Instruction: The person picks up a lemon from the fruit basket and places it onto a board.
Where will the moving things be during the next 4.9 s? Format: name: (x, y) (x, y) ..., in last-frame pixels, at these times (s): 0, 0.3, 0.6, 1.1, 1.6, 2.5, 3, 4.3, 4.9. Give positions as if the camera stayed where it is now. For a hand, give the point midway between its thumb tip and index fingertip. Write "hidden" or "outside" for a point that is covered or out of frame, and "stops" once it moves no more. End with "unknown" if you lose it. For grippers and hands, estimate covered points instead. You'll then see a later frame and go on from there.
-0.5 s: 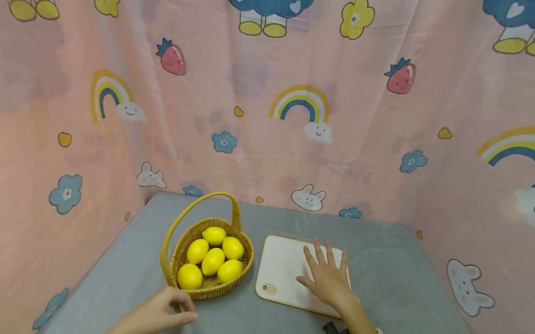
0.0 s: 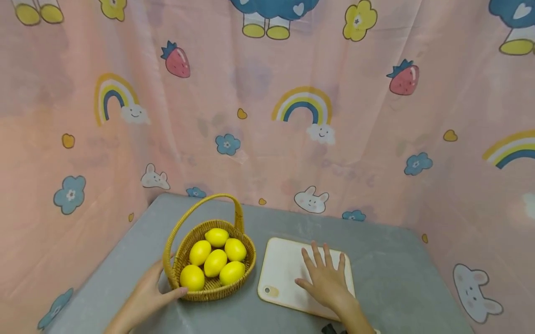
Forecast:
yellow lemon: (236, 250) (236, 250) (236, 250) (236, 250) (236, 250) (237, 253) (235, 257) (296, 249) (337, 260)
right hand: (307, 264) (306, 263) (303, 263) (289, 264) (247, 252) (237, 253) (241, 258) (299, 253) (339, 260)

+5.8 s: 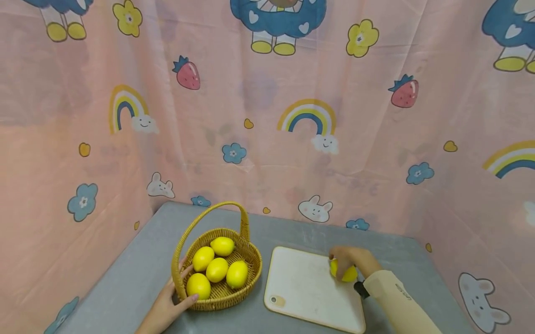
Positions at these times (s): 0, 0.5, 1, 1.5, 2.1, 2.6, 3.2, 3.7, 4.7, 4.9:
yellow lemon: (237, 275) (237, 275) (237, 275) (237, 275) (234, 274) (237, 275) (239, 275) (241, 277) (249, 265) (254, 262)
right hand: (341, 269) (340, 272) (331, 265) (283, 254) (240, 266) (239, 272) (241, 278) (243, 282) (250, 268) (255, 265)

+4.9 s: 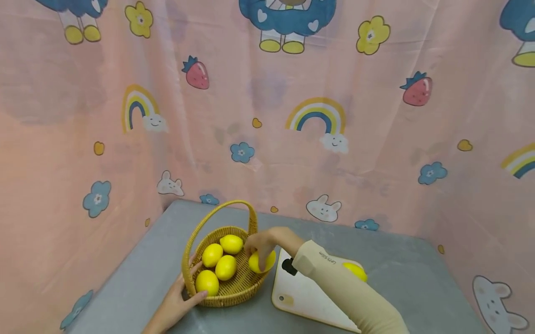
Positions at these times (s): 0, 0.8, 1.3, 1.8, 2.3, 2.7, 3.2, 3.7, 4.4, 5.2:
yellow lemon: (262, 261) (301, 259) (320, 261) stops
right hand: (263, 264) (301, 259) (318, 260) (321, 263) (322, 263) (321, 264) (319, 262) (315, 256) (256, 259) (230, 242)

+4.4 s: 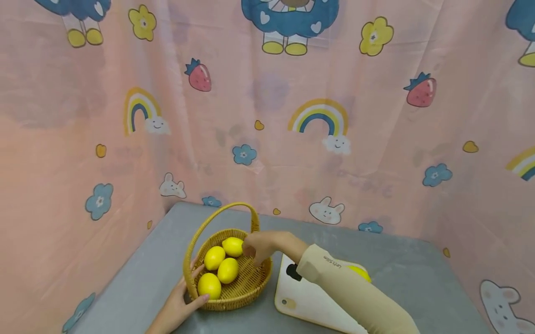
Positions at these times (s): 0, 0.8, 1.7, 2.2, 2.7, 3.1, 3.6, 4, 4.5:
yellow lemon: (233, 247) (231, 247) (240, 258) (245, 264) (257, 249) (289, 242) (295, 256) (296, 258) (299, 258)
right hand: (259, 262) (232, 245) unknown

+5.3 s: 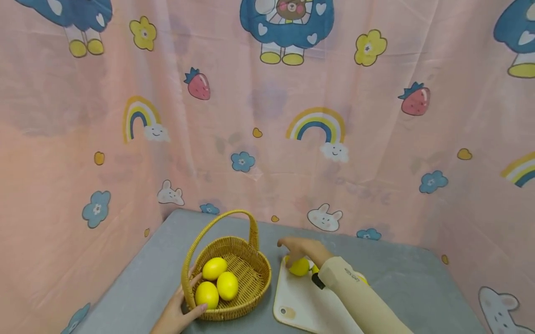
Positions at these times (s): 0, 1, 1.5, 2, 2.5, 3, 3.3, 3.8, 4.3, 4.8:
yellow lemon: (215, 268) (215, 268) (212, 271) (232, 272) (252, 273) (253, 275) (259, 271) (284, 273) (331, 291) (357, 314)
right hand: (290, 257) (221, 266) (216, 277) unknown

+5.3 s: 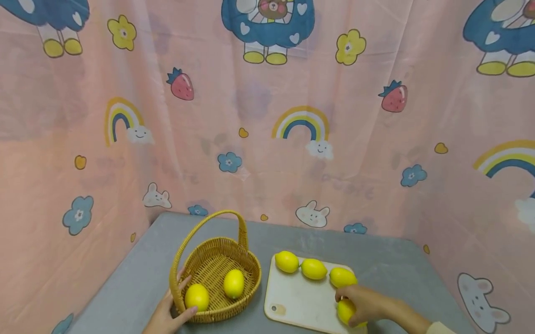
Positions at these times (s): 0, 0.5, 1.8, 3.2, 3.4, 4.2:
yellow lemon: (234, 283) (234, 283) (234, 283) (222, 285) stops
right hand: (348, 310) (347, 309) (297, 278) (237, 283) (239, 284) (235, 288)

